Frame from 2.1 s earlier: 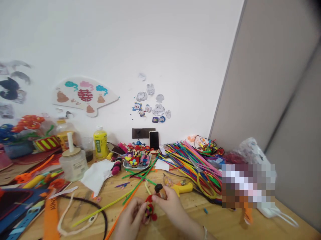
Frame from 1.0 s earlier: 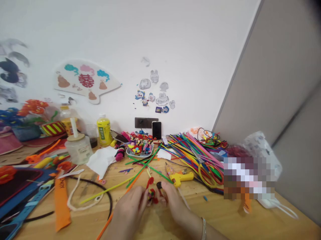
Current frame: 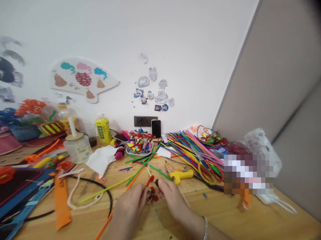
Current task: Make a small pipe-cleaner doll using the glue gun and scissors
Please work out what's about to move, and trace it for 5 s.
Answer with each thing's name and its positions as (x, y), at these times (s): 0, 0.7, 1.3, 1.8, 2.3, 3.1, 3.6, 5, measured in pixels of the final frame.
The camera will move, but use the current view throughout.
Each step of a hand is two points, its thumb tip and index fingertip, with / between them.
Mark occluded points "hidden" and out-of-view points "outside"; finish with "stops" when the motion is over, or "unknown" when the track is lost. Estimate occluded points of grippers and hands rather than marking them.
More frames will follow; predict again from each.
orange lighter: (158, 184) (158, 183) (165, 181) (162, 183) (160, 187) (159, 180) (157, 188) hidden
small red pipe-cleaner piece: (151, 179) (151, 179) (153, 182) (151, 184) (150, 188) (147, 184) stops
left hand: (146, 190)/(146, 196) (146, 190)/(146, 195) (150, 192)/(151, 200) (152, 195)/(155, 200) (148, 188)/(149, 192) (145, 185)/(143, 192) (146, 186)/(145, 194) (145, 186)/(144, 194)
right hand: (159, 180)/(160, 194) (159, 179)/(161, 193) (152, 185)/(154, 188) (151, 188)/(152, 186) (152, 191)/(153, 195) (159, 180)/(157, 189) (159, 187)/(162, 197) unknown

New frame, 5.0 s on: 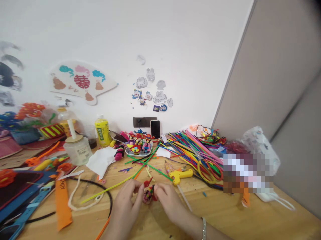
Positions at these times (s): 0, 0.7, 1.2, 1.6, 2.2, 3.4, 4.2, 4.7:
orange lighter: hidden (167, 176) (157, 183) hidden hidden (165, 186) stops
yellow-handled scissors: (205, 167) (205, 167) (205, 167) (205, 167) (205, 167) (205, 167) (210, 167) (178, 168)
small red pipe-cleaner piece: (146, 184) (148, 186) (137, 183) (138, 188) (137, 189) (132, 177) (133, 174) (128, 171)
left hand: (144, 186)/(143, 194) (146, 185)/(145, 196) (133, 182)/(134, 188) (135, 185)/(137, 192) (136, 185)/(136, 192) (136, 176)/(132, 180) (136, 176)/(133, 177) (129, 172)/(128, 175)

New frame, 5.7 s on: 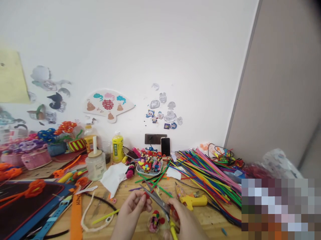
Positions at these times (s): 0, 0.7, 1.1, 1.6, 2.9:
yellow-handled scissors: (166, 209) (166, 208) (166, 208) (186, 199) (223, 191)
left hand: (148, 196)/(147, 198) (149, 198)/(148, 200) (150, 198)/(148, 201) (147, 194)/(145, 196) (156, 232)/(160, 237)
right hand: (164, 235)/(165, 207) (164, 234)/(166, 208) (163, 231)/(166, 212) (181, 198)/(182, 191) unknown

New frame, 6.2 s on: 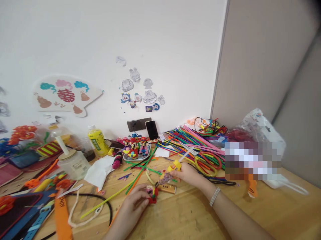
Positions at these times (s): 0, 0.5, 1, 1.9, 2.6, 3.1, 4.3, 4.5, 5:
small multicolored pipe-cleaner doll: (152, 193) (150, 189) (152, 189) (155, 186) (153, 194) stops
yellow glue gun: (173, 169) (180, 160) (182, 165) stops
small red pipe-cleaner piece: hidden hidden (149, 194) (145, 194) (142, 192) stops
left hand: (150, 198)/(153, 203) (148, 194)/(149, 197) (147, 195)/(150, 195) (143, 195)/(146, 195) (142, 193)/(143, 193) (143, 194)/(144, 194) (146, 192)/(143, 207) stops
right hand: (169, 173)/(175, 177) (184, 165)/(180, 158) (156, 183)/(155, 183) (154, 189)/(154, 179) (151, 196)/(148, 185) (150, 198)/(148, 186) stops

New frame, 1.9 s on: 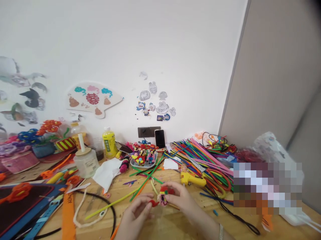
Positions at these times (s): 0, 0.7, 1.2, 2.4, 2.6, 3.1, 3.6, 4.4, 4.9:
small multicolored pipe-cleaner doll: (163, 196) (160, 204) (160, 205) (159, 206) stops
left hand: (153, 203)/(153, 204) (150, 201)/(151, 201) (151, 202)/(152, 203) (154, 201)/(149, 216) (154, 201)/(149, 216) (154, 201)/(149, 216) (155, 202)/(149, 217) (153, 201)/(151, 211) (153, 202)/(150, 213)
right hand: (163, 198)/(162, 189) (160, 206)/(156, 194) (158, 208)/(155, 195) (158, 209)/(155, 196) stops

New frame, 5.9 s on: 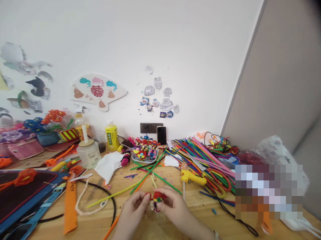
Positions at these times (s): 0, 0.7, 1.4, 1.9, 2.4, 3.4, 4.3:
small multicolored pipe-cleaner doll: (156, 201) (158, 197) (156, 195) (157, 195) (158, 196) (157, 194) (159, 204)
small red pipe-cleaner piece: (149, 197) (150, 191) (148, 189) (151, 185) (153, 185) (152, 184) (159, 218)
left hand: (153, 193)/(149, 206) (156, 197)/(156, 206) (158, 200)/(158, 197) (156, 200)/(158, 198) (158, 201)/(159, 201) (157, 200)/(157, 201) (160, 202)/(160, 209)
right hand: (156, 205)/(152, 192) (156, 200)/(157, 185) (161, 190)/(163, 195) (162, 192)/(166, 198) (165, 191)/(168, 200) (164, 193)/(168, 202) (162, 196)/(162, 201)

